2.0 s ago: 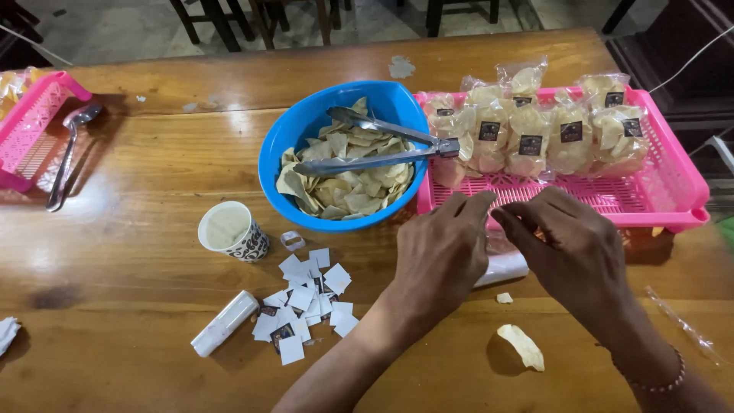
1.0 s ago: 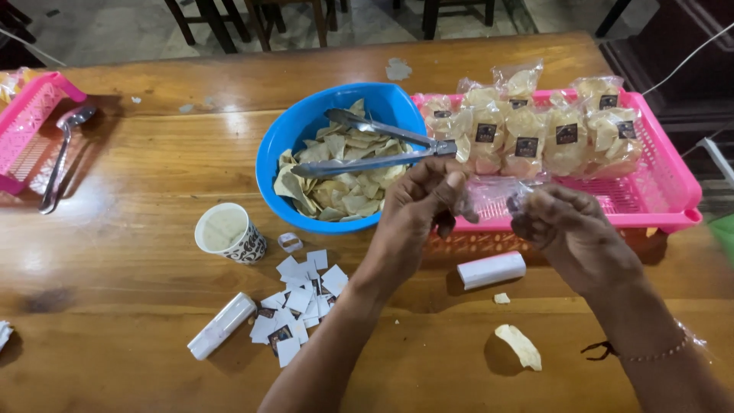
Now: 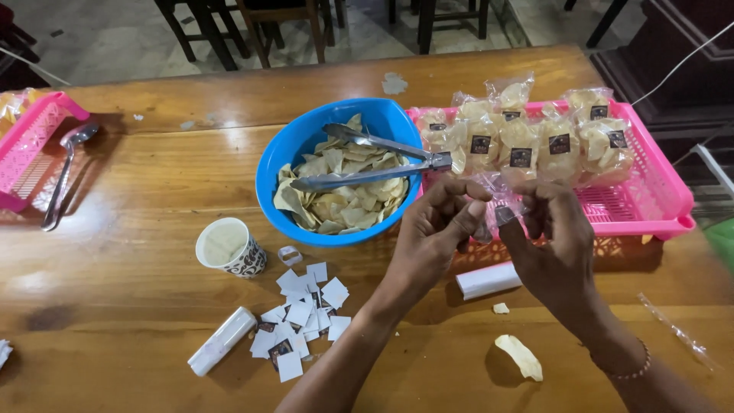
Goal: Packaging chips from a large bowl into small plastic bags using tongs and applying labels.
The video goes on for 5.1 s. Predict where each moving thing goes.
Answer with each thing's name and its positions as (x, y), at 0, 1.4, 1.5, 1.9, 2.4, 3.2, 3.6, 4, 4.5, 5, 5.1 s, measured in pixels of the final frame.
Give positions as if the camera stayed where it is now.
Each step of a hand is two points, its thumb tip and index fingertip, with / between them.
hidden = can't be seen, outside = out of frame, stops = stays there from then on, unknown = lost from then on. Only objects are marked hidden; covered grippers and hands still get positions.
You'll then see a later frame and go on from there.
small clear plastic bag: (497, 204) (481, 212) (485, 210) (488, 200) (494, 190) (513, 254) (502, 256) (472, 236) (475, 243) (480, 247) (474, 247)
left hand: (481, 207)/(486, 201) (447, 210)/(454, 203) (441, 214)/(452, 202) (473, 214)/(482, 195) (499, 227)/(493, 190) (514, 263)/(528, 204) (510, 268)/(513, 213) (490, 252)/(480, 196) (491, 263)/(486, 219) (498, 270)/(470, 251) (496, 276)/(491, 236)
right hand: (503, 214)/(519, 194) (496, 228)/(495, 192) (488, 233)/(492, 230) (493, 218)/(506, 219) (492, 219)/(516, 177) (504, 269)/(500, 251) (512, 262)/(494, 241) (553, 198)/(530, 198) (523, 240)/(528, 251) (438, 185)/(439, 145) (385, 192)/(388, 127)

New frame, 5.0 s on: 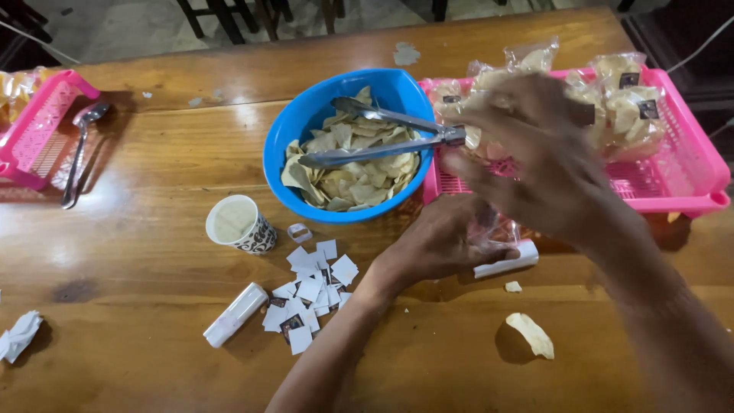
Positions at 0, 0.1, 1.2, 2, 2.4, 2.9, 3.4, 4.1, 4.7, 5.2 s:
small clear plastic bag: (493, 229) (487, 229) (482, 259) (321, 189) (340, 179) (374, 197) (372, 198) (376, 191) (381, 190) (381, 168)
metal tongs: (388, 134) (388, 134) (426, 114) (420, 129) (449, 110) (493, 109) (466, 159) (485, 149) (456, 152) (505, 74)
pale chip: hidden hidden hidden hidden (365, 109) (422, 70) (391, 139) (382, 162) hidden hidden
left hand: (513, 253)/(483, 233) (510, 259)/(506, 218) (501, 296)/(509, 255) (348, 201)/(357, 163) (364, 179)/(375, 143) (398, 185)/(412, 168) (397, 181)/(410, 150) (405, 186)/(410, 136) (408, 191)/(413, 125) (410, 165)/(399, 88)
right hand: (451, 164)/(452, 122) (395, 172)/(399, 103) (419, 161)/(430, 90) (443, 133)/(441, 126) (449, 124)/(455, 99) (520, 145)/(513, 130) (495, 188)/(487, 163) (507, 175)/(501, 142) (486, 177)/(466, 131) (530, 110)/(484, 142)

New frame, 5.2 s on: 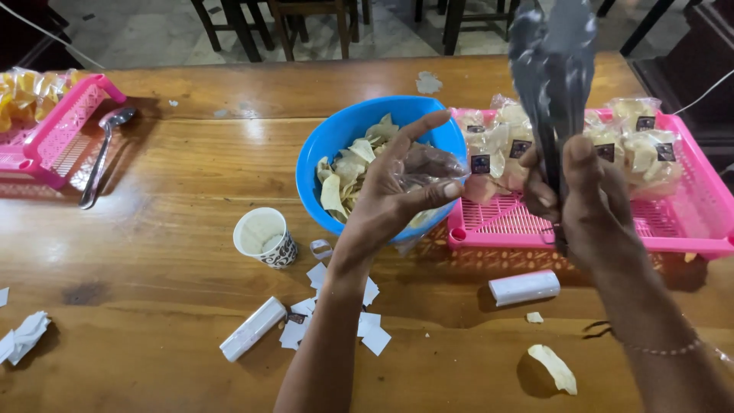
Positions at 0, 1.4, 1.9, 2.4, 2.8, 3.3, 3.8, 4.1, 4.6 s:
small clear plastic bag: (427, 189) (520, 215) (523, 207) (506, 206) (353, 134) (346, 138) (334, 135) (345, 136) (372, 137)
metal tongs: (556, 109) (635, 105) (650, 142) (641, 102) (505, 151) (438, 152) (431, 157) (466, 152) (557, 122)
pale chip: hidden (508, 246) (493, 236) (486, 227) (372, 186) (357, 177) (348, 166) (355, 169) hidden
left hand: (461, 189)/(447, 114) (538, 277)/(541, 269) (522, 264)/(544, 219) (516, 257)/(535, 224) (330, 175)/(411, 142) (306, 131)/(393, 141) (298, 124)/(376, 134) (312, 125)/(386, 136) (387, 169)/(388, 154)
right hand: (581, 145)/(523, 170) (559, 169)/(561, 177) (591, 206)/(582, 171) (613, 171)/(601, 148) (512, 183)/(528, 161) (409, 183)/(404, 132) (429, 173)/(427, 146) (446, 173)/(465, 164) (565, 140)/(564, 126)

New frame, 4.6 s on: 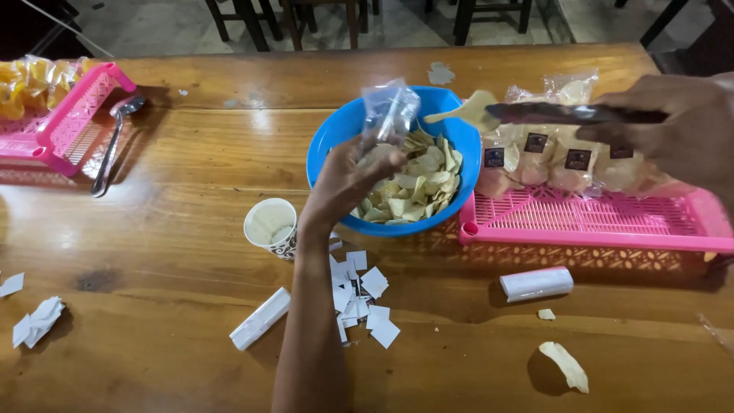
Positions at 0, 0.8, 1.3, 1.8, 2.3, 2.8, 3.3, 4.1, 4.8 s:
small clear plastic bag: (388, 126) (415, 154) (427, 161) (427, 168) (421, 158) (442, 159) stops
metal tongs: (579, 115) (573, 125) (555, 132) (529, 145) (520, 111) (525, 96) (522, 93) (530, 92) (546, 94)
pale chip: (468, 110) (460, 137) (456, 139) (440, 147) (422, 128) (445, 140) (441, 137) (445, 167) (442, 178)
left hand: (403, 159)/(403, 144) (426, 182)/(392, 163) (440, 187)/(423, 148) (453, 185)/(435, 180) (443, 160)/(446, 163) (468, 175)/(465, 161) (466, 175)/(437, 171) (438, 139)/(434, 142) (431, 148)/(432, 143)
right hand: (586, 134)/(586, 119) (587, 145)/(593, 127) (580, 154)/(580, 113) (577, 163)/(551, 138) (529, 157)/(535, 121) (490, 145)/(515, 177) (492, 128)/(503, 142) (483, 118)/(486, 136) (499, 109)/(503, 140)

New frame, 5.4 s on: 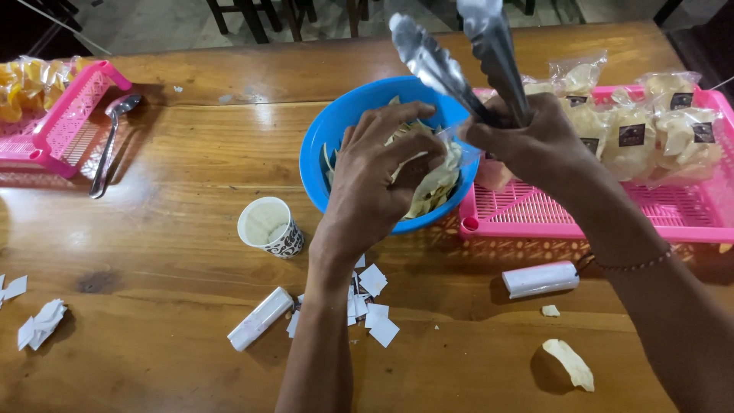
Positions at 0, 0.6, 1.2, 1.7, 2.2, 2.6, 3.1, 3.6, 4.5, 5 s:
small clear plastic bag: (442, 166) (442, 167) (444, 145) (445, 135) (451, 152) (373, 108) (330, 108) (346, 109) (351, 112) (382, 128)
metal tongs: (482, 78) (497, 69) (523, 48) (600, 50) (509, 82) (550, 70) (480, 140) (469, 148) (498, 133) (562, 63)
pale chip: hidden hidden hidden hidden hidden hidden (361, 153) (372, 155) (373, 163) hidden
pale chip: (434, 184) (439, 181) (436, 172) (433, 165) (446, 171) (378, 123) (341, 115) (361, 119) (365, 122) (377, 155)
pale chip: hidden hidden hidden hidden hidden hidden hidden hidden (411, 180) (458, 51)
left hand: (435, 162)/(441, 159) (420, 165)/(435, 164) (486, 203)/(454, 92) (463, 181)/(470, 150) (466, 199)/(471, 180) (403, 127)/(423, 133) (293, 109)/(374, 96) (313, 107)/(392, 103) (327, 106)/(395, 106) (409, 167)/(413, 156)
right hand: (467, 138)/(496, 146) (475, 117)/(465, 111) (463, 86)/(443, 70) (528, 85)/(510, 81) (491, 135)/(519, 147) (551, 116)/(538, 111) (474, 170)/(502, 135) (456, 178)/(448, 130) (488, 154)/(487, 124) (565, 89)/(573, 93)

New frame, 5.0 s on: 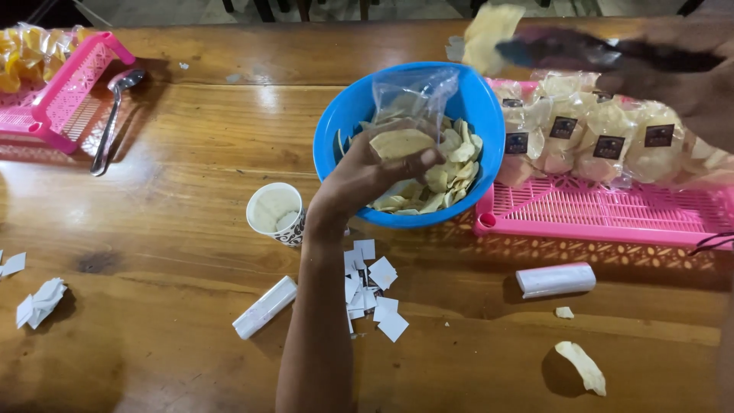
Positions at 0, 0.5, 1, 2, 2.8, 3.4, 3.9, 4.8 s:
small clear plastic bag: (409, 115) (425, 132) (428, 136) (465, 151) (464, 138) (447, 113) (351, 68) (384, 73)
metal tongs: (602, 55) (566, 80) (562, 101) (557, 68) (561, 91) (637, 68) (509, 135) (489, 138)
pale chip: (401, 143) (415, 154) (417, 155) (455, 178) hidden hidden hidden hidden
pale chip: (490, 37) (439, 79) (426, 136) (457, 160) (454, 154) (435, 133) (364, 94) (391, 100)
left hand: (437, 158)/(439, 147) (446, 170)/(453, 152) (448, 172)/(448, 155) (474, 210)/(479, 178) (472, 199)/(469, 174) (457, 170)/(458, 127) (404, 116)/(397, 90) (426, 122)/(422, 110)
right hand: (603, 82)/(611, 88) (570, 110)/(566, 77) (566, 129)/(559, 91) (498, 116)/(517, 129) (544, 135)/(544, 110) (566, 122)/(570, 82) (521, 164)/(531, 146) (459, 166)/(465, 134)

